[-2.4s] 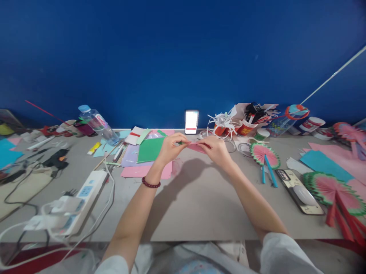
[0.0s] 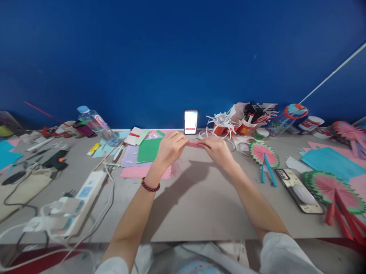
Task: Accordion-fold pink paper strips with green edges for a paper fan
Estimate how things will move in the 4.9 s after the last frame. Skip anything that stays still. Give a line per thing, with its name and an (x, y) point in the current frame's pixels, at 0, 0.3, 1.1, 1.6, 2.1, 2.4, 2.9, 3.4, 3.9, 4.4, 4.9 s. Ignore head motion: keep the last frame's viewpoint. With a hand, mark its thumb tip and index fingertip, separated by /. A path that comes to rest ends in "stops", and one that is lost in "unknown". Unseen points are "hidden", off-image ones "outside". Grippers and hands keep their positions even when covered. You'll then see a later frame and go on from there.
left hand: (187, 141)/(188, 144) (191, 143)/(191, 145) (188, 141)/(189, 143) (191, 141)/(193, 143) (197, 146)/(198, 143) (194, 142)/(196, 142) (194, 144)/(198, 139) (192, 143)/(196, 138) (194, 143)/(196, 140) (192, 143)/(197, 141) (194, 144)/(199, 142)

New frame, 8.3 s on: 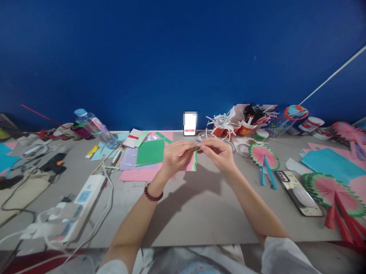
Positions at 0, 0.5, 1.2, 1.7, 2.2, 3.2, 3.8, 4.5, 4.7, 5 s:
pink pleated paper with green edges: (192, 159) (194, 162) (195, 157) (194, 158) (195, 159) (195, 154) (196, 151) (194, 151) (194, 155) (193, 151)
left hand: (195, 149)/(198, 149) (199, 151)/(200, 151) (199, 149)/(200, 149) (197, 149)/(198, 151) (196, 150)/(198, 149) (193, 151)/(196, 151) (194, 150)/(194, 153) (189, 149)/(189, 151) (191, 151)/(193, 152) (189, 147)/(191, 144)

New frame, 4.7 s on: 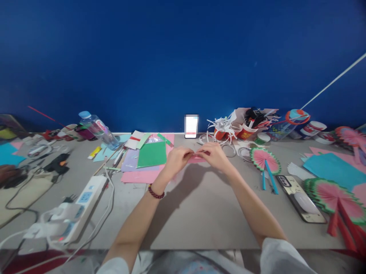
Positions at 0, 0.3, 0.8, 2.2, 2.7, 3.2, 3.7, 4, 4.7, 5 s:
pink pleated paper with green edges: (195, 158) (194, 154) (195, 157) (195, 150) (196, 149) (196, 149) (194, 149) (193, 149) (192, 150) (194, 146)
left hand: (192, 154)/(193, 155) (189, 150)/(192, 148) (194, 153)/(195, 141) (194, 151)/(195, 150) (195, 151)/(196, 150) (193, 151)/(195, 150) (192, 150)/(194, 150) (193, 150)/(195, 149) (194, 151)/(195, 152) (192, 150)/(193, 151)
right hand: (196, 153)/(196, 156) (199, 151)/(198, 154) (198, 152)/(196, 155) (196, 152)/(195, 150) stops

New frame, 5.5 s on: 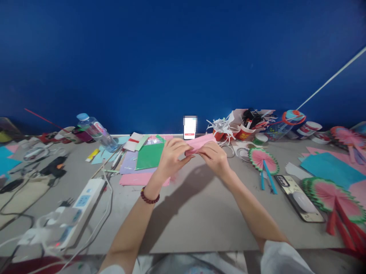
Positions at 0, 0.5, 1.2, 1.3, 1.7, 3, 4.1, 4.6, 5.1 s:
pink pleated paper with green edges: (196, 144) (193, 145) (192, 145) (191, 145) (192, 146) (196, 146) (195, 148) (193, 155) (195, 153)
left hand: (193, 154)/(193, 151) (188, 150)/(189, 151) (186, 149)/(187, 151) (184, 148)/(185, 149) (184, 148)/(184, 150) (194, 152)/(195, 149) (191, 151)/(194, 152) (195, 153)/(195, 152) (194, 152)/(197, 150)

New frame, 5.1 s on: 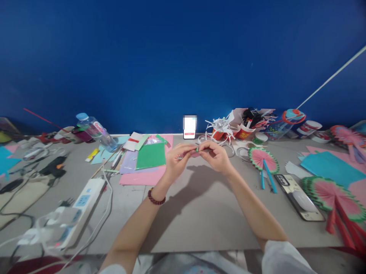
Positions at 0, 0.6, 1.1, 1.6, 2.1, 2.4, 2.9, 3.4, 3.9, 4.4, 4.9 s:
pink pleated paper with green edges: (195, 152) (196, 156) (196, 159) (198, 165) (196, 162) (196, 159) (195, 162) (195, 163) (194, 164) (196, 164) (194, 166)
left hand: (194, 151)/(197, 149) (194, 153)/(198, 150) (197, 155)/(198, 153) (197, 157)/(194, 151) (196, 153)/(194, 150) (195, 154)/(197, 151) (195, 155)/(199, 155) (194, 154)/(198, 154) (196, 155)/(198, 153) (197, 158)/(200, 156) (197, 155)/(198, 158)

